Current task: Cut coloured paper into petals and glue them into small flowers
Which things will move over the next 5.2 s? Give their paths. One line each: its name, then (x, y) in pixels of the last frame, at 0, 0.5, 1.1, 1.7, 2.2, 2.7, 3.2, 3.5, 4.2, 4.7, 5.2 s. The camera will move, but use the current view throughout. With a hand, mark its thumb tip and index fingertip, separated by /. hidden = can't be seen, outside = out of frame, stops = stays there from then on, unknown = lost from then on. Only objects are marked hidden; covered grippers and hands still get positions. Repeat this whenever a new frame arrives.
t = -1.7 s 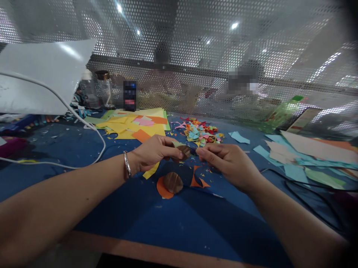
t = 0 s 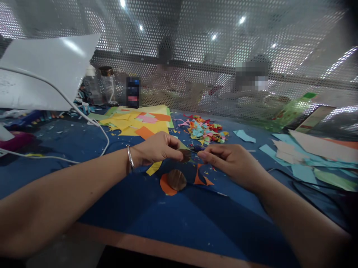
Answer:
small wooden disc: (185, 155) (185, 155) (186, 157) (185, 160) (184, 162) (185, 157) (194, 148) stops
small dark snips: (196, 151) (195, 152) (195, 154) (194, 158) (193, 160) (198, 150) (212, 140) (209, 140) (206, 144) stops
light green paper strip: (183, 147) (183, 147) (185, 150) (185, 153) (184, 155) (183, 161) (181, 169) stops
left hand: (182, 160)/(183, 160) (185, 161)/(180, 161) (186, 163)/(180, 163) (182, 166)/(179, 167) (181, 169)/(177, 170) (183, 166)/(186, 149) (198, 156)/(191, 145) (202, 147)/(194, 149) (199, 148)/(197, 150) (200, 149)/(197, 152) (200, 149)/(193, 149)
right hand: (197, 153)/(212, 167) (197, 154)/(210, 168) (196, 157)/(207, 169) (194, 159)/(204, 172) (193, 161)/(201, 173) (195, 153)/(203, 160) (201, 147)/(202, 151) (201, 146)/(202, 152) (202, 145)/(202, 158) (206, 144)/(207, 161) (205, 146)/(209, 162)

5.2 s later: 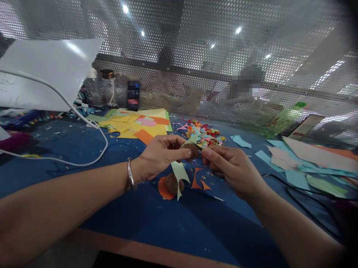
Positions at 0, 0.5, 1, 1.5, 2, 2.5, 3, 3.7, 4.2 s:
spiky light green paper offcut: hidden hidden hidden (209, 141) (213, 149) (213, 155) (214, 154) (212, 152) (212, 151)
left hand: (198, 154)/(191, 153) (197, 153)/(190, 152) (196, 153)/(190, 152) (194, 154)/(189, 153) (194, 154)/(191, 154) (193, 153)/(194, 154) (193, 153)/(194, 153) (191, 155)/(191, 157) (191, 157)/(190, 158)

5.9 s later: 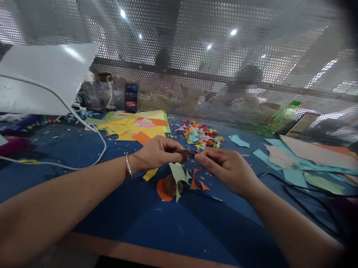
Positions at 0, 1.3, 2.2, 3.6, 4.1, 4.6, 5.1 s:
small wooden disc: (183, 156) hidden (155, 166) (155, 166) (155, 166) hidden hidden
small dark snips: (194, 155) (195, 166) (203, 164) (230, 135) (220, 143) (200, 168) (199, 169)
light green paper strip: (177, 173) (175, 162) (155, 134) stops
left hand: (184, 162)/(186, 162) (168, 163)/(176, 161) (150, 131)/(154, 134) (193, 129)/(194, 127) (173, 136)/(174, 136) (173, 187)/(173, 171) (167, 181)/(165, 175)
right hand: (195, 157)/(209, 171) (193, 168)/(207, 177) (196, 165)/(210, 173) (220, 133)/(226, 145) (210, 142)/(219, 152) (193, 170)/(206, 176) (195, 172)/(205, 175)

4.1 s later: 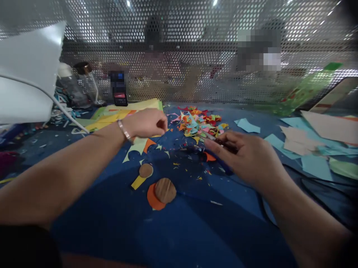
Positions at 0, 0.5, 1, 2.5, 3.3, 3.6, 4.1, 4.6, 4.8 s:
orange paper circle: (155, 198) (155, 198) (157, 195) (164, 179) (166, 176) (166, 175) (166, 178) (167, 181) (166, 177)
small dark snips: (218, 141) (196, 169) (195, 169) hidden hidden hidden hidden hidden hidden
left hand: (162, 134)/(164, 134) (161, 200)/(163, 178) (155, 191)/(154, 183) (163, 176)/(164, 166) (169, 184)/(171, 182) (169, 183)/(170, 183) (171, 185)/(168, 186) (168, 174)/(167, 172) (173, 183)/(167, 183)
right hand: (205, 142)/(218, 150) (187, 172)/(203, 178) (190, 174)/(202, 176) (179, 184)/(172, 185) (174, 181)/(177, 187) (173, 180)/(178, 186) (172, 183)/(173, 191) (170, 185)/(173, 192) (172, 182)/(175, 190)

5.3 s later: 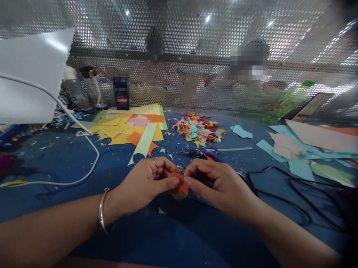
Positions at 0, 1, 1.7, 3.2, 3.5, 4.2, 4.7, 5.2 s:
orange paper circle: (178, 182) (178, 183) (168, 166) (169, 169) (170, 172) (173, 177) (174, 177) (171, 172)
small dark snips: hidden hidden (188, 172) (189, 163) (188, 171) (194, 176) (193, 176) (190, 177)
left hand: (186, 183)/(179, 178) (186, 184)/(174, 184) (174, 167)/(162, 166) (175, 170)/(167, 168) (176, 175)/(171, 173) (180, 178)/(172, 177) (181, 179)/(172, 178) (175, 176)/(172, 171)
right hand: (184, 178)/(187, 187) (183, 179)/(183, 187) (204, 207)/(206, 206) (186, 170)/(189, 164) (183, 176)/(185, 172) (184, 180)/(184, 178) (184, 179)/(185, 178) (194, 182)/(195, 177)

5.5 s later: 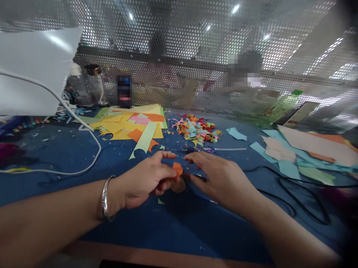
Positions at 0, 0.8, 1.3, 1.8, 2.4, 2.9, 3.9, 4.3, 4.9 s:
orange paper circle: (177, 170) (180, 176) (180, 176) (181, 178) (178, 176) (183, 177) (173, 171) (175, 169) (177, 168)
left hand: (181, 172)/(179, 159) (184, 185)/(177, 182) (179, 184)/(171, 187) (178, 186)/(168, 189) (178, 183)/(170, 185) (179, 175)/(176, 164) (178, 172)/(170, 170) (180, 169)/(175, 167) (182, 175)/(178, 168)
right hand: (191, 174)/(186, 163) (190, 180)/(185, 182) (186, 182)/(183, 183) (186, 184)/(190, 190) (186, 184)/(192, 189) (184, 183)/(194, 188) (181, 179)/(177, 183) (182, 175)/(179, 178) (181, 170)/(182, 174)

